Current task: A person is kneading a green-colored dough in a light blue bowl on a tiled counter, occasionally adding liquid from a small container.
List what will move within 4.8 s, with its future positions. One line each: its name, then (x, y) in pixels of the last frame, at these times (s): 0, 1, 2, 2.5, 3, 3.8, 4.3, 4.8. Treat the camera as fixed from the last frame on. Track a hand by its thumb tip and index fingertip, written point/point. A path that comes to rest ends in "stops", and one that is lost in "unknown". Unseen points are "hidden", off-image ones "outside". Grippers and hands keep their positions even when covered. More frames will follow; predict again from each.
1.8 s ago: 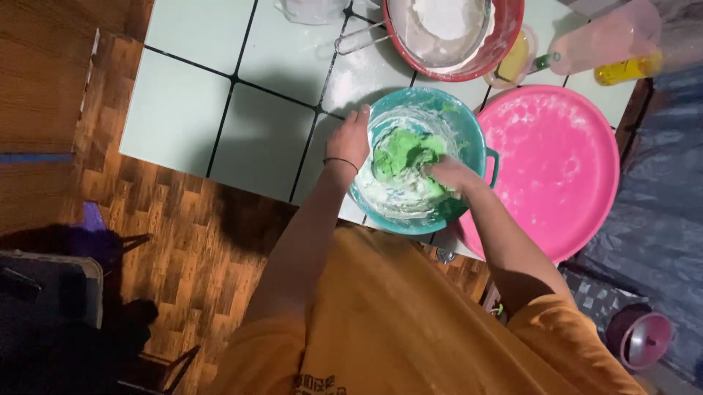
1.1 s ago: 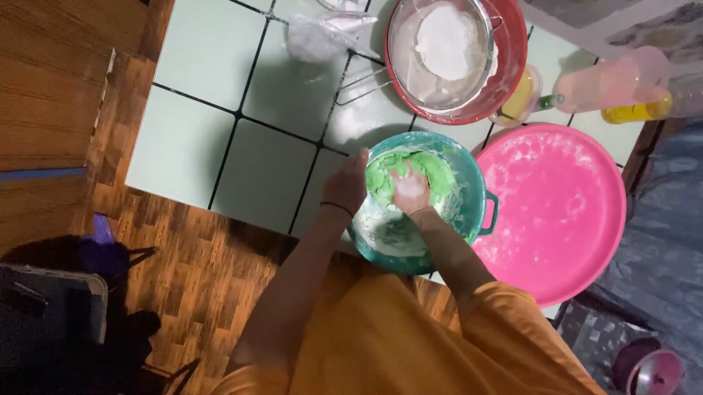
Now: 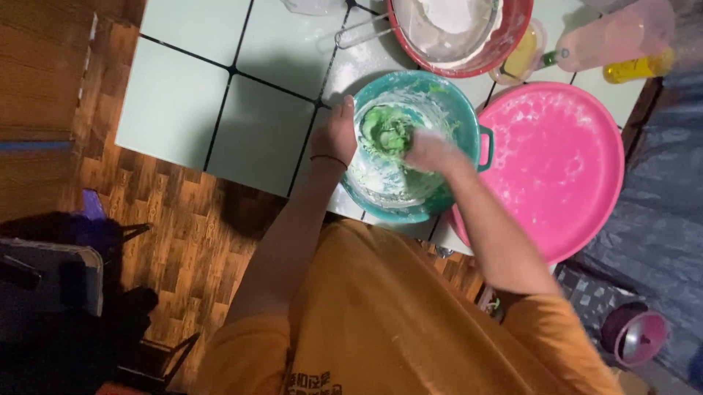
green dough: (388, 131) (399, 151) (395, 151) (396, 145) (412, 137) (395, 145) stops
left hand: (344, 126)/(346, 99) (345, 126)/(346, 101) (345, 129)/(347, 101) (343, 127)/(344, 101) (343, 127)/(346, 101) (348, 118)/(349, 100) stops
right hand: (408, 161)/(415, 156) (371, 200)/(376, 204) (419, 191)/(424, 186) (377, 140)/(389, 119) (428, 153)/(436, 137) (346, 157)/(359, 151) (378, 203)/(374, 192) (349, 178)/(353, 172)

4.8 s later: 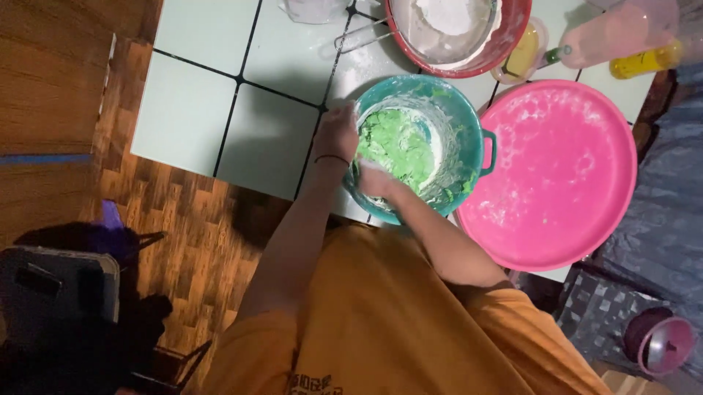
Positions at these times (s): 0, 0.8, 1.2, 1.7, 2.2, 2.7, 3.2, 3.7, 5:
green dough: (395, 148) (399, 150) (394, 143) (395, 153) (388, 148) (396, 155) (391, 131) (392, 136) (400, 158)
right hand: (356, 181)/(360, 175) (403, 180)/(406, 144) (411, 157)/(412, 128) (405, 200)/(417, 189) (396, 169)/(412, 153) (422, 203)/(427, 199) (388, 161)/(401, 163) (380, 158)/(386, 121) (386, 193)/(385, 156)

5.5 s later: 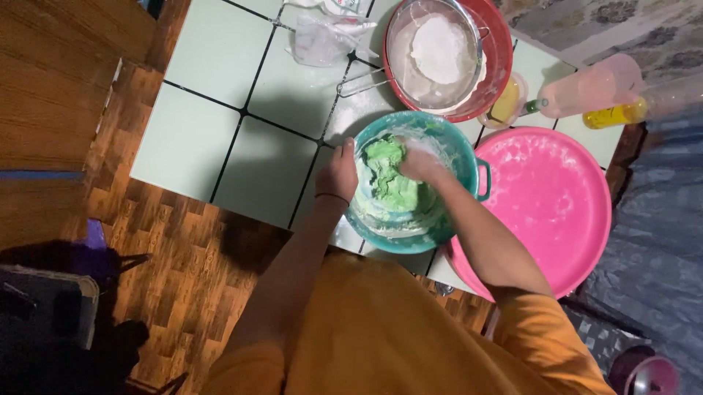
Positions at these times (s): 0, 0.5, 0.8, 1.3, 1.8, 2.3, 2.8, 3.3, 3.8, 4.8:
green dough: (391, 174) (409, 177) (397, 189) (401, 184) (393, 176) (407, 184) (392, 177) (390, 193) (393, 192) (377, 186)
right hand: (399, 171)/(397, 153) (439, 172)/(437, 165) (414, 223)/(428, 187) (380, 187)/(367, 177) (359, 193)/(357, 183) (413, 198)/(403, 182) (384, 177)/(397, 167) (414, 234)/(404, 215) (404, 186)/(411, 178) (388, 182)/(383, 159)

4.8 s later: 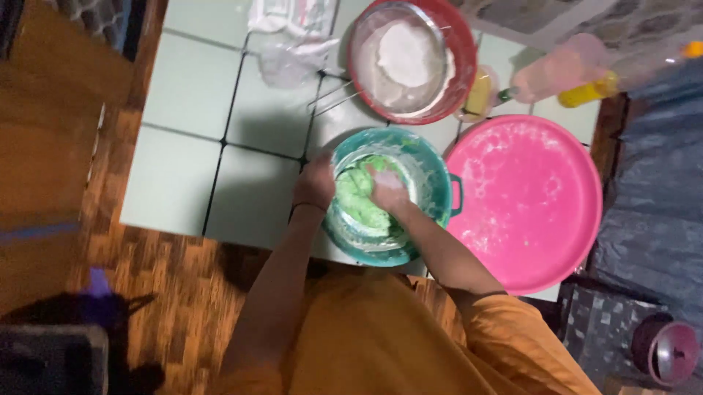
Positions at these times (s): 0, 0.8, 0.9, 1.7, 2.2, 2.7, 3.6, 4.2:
small clear plastic container: (479, 93) (479, 93) (479, 93) (451, 97) (481, 119) (430, 155) (389, 157) (388, 143)
left hand: (329, 164)/(328, 149) (472, 128)/(465, 121) (465, 122)/(454, 120) (436, 120)/(433, 116) (454, 134)/(442, 128) (400, 159)/(389, 144) (362, 167)/(360, 146) (360, 159)/(354, 143)
right hand: (374, 188)/(366, 166) (447, 265)/(443, 241) (470, 266)/(466, 248) (505, 280)/(502, 259) (518, 292)/(498, 256) (435, 262)/(424, 231) (408, 245)/(399, 213) (392, 242)/(389, 209)

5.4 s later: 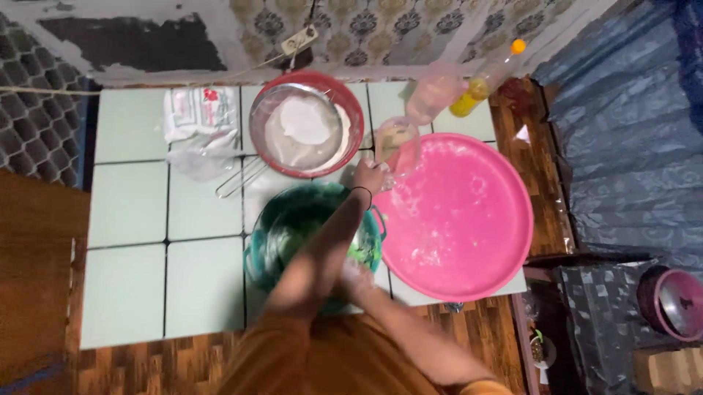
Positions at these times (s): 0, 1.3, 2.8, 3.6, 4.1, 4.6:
green dough: (305, 244) (311, 242) (321, 247) (316, 229) (317, 245) (319, 228)
small clear plastic container: (397, 146) (365, 126) stops
left hand: (389, 165)/(382, 166) (261, 221)/(251, 214) (267, 239)/(260, 222) stops
right hand: (336, 266)/(347, 262) (339, 261)/(334, 240) (335, 244)/(325, 236) (337, 248)/(325, 225) (341, 248)/(350, 231) (315, 232)/(304, 241)

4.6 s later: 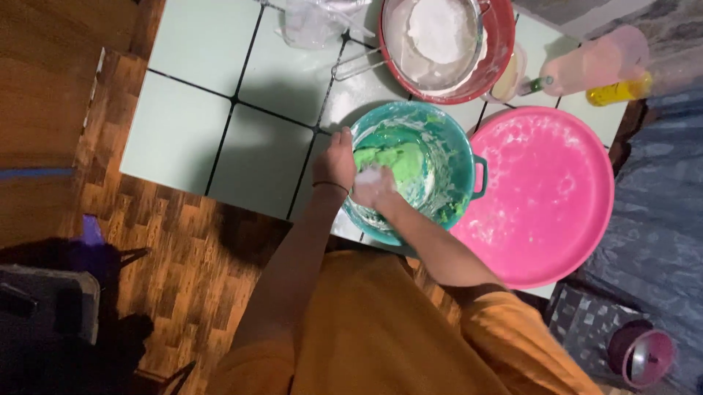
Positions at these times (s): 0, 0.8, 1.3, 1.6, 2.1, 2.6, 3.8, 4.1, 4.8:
green dough: (391, 162) (393, 184) (392, 181) (385, 173) (399, 148) (388, 170) (390, 174) (384, 165) (389, 177)
right hand: (383, 164)/(369, 169) (406, 191)/(407, 175) (400, 197)/(419, 171) (371, 185)/(377, 150) (399, 173)/(402, 146) (391, 190)/(410, 163) (392, 204)/(405, 168) (378, 170)/(381, 144) (396, 224)/(391, 204)

